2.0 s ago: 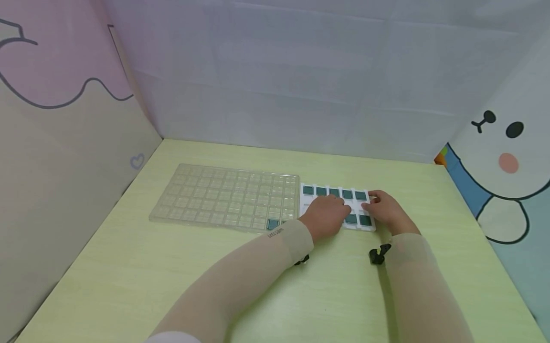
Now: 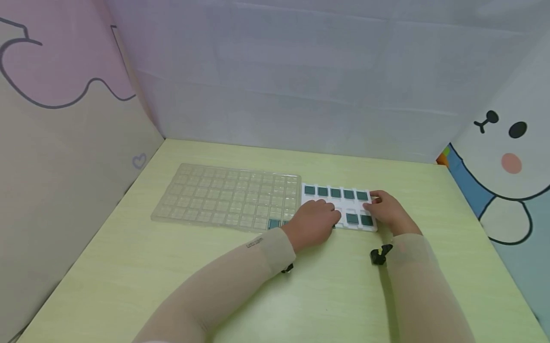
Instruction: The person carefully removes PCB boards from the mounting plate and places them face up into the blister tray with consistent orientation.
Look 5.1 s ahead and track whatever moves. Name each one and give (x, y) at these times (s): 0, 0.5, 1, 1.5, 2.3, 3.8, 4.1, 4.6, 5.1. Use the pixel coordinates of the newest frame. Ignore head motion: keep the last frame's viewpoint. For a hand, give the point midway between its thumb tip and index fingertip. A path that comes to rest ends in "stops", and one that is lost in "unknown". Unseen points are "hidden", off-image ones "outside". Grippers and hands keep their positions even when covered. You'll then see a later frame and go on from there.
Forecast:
small green square PCB: (333, 226) (328, 226) (325, 227) (319, 226) (311, 225) (285, 220) (281, 223) (273, 220) (267, 220)
left hand: (330, 224) (325, 225) (321, 225) (316, 224) (308, 224) (282, 221) (279, 224) (270, 222) (263, 222)

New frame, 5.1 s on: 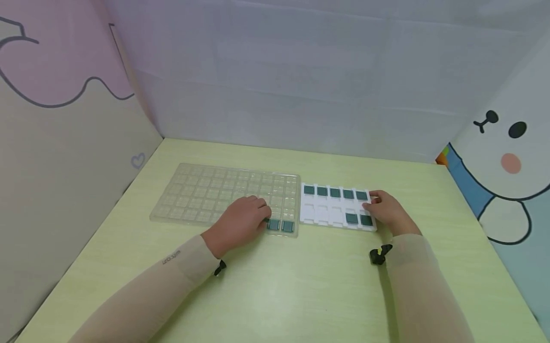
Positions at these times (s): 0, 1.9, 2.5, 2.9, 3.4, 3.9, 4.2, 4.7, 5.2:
left hand: (262, 222) (259, 224) (263, 221) (275, 217) (296, 214) (311, 213) (319, 213) (329, 216) (338, 219)

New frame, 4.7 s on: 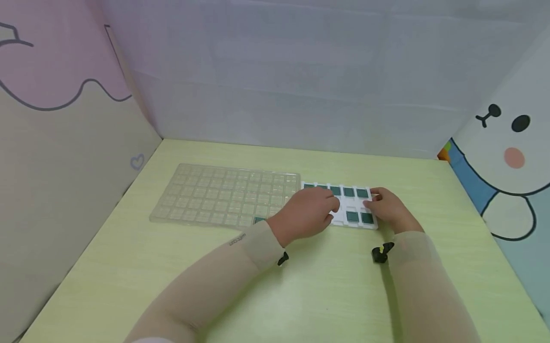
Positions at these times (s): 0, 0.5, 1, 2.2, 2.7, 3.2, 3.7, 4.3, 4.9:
left hand: (330, 214) (338, 217) (343, 220) (353, 223) (352, 220) (353, 219) (355, 220) (357, 218) (360, 214)

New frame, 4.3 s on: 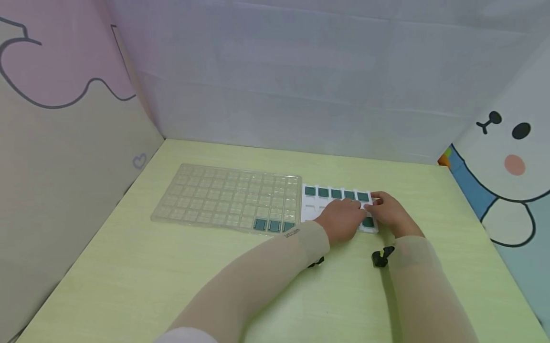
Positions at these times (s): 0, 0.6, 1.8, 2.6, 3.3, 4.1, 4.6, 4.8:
left hand: (358, 221) (361, 217) (363, 218) (356, 222) (350, 220) (346, 223) (339, 224) (335, 222)

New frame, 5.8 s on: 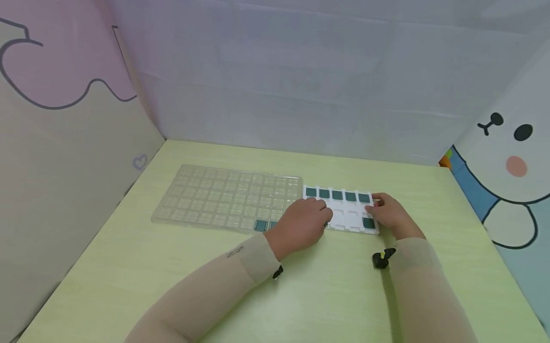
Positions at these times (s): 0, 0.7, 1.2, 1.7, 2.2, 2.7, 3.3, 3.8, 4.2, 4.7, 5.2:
small green square PCB: (326, 225) (309, 219) (298, 219) (286, 220) (273, 220) (268, 219) (256, 218) (248, 217) stops
left hand: (322, 222) (306, 219) (296, 220) (282, 220) (271, 221) (266, 221) (255, 221) (248, 220) stops

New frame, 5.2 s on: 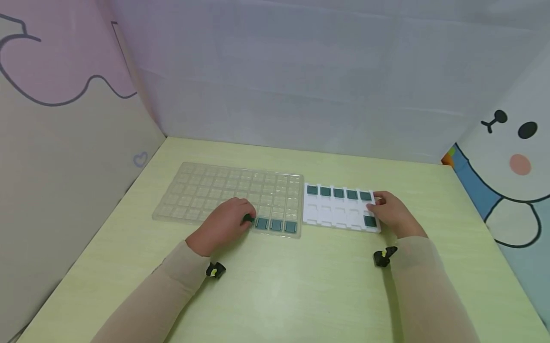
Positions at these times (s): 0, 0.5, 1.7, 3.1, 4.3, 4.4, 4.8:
left hand: (250, 222) (250, 223) (251, 224) (286, 222) (336, 224) (338, 223) (348, 223)

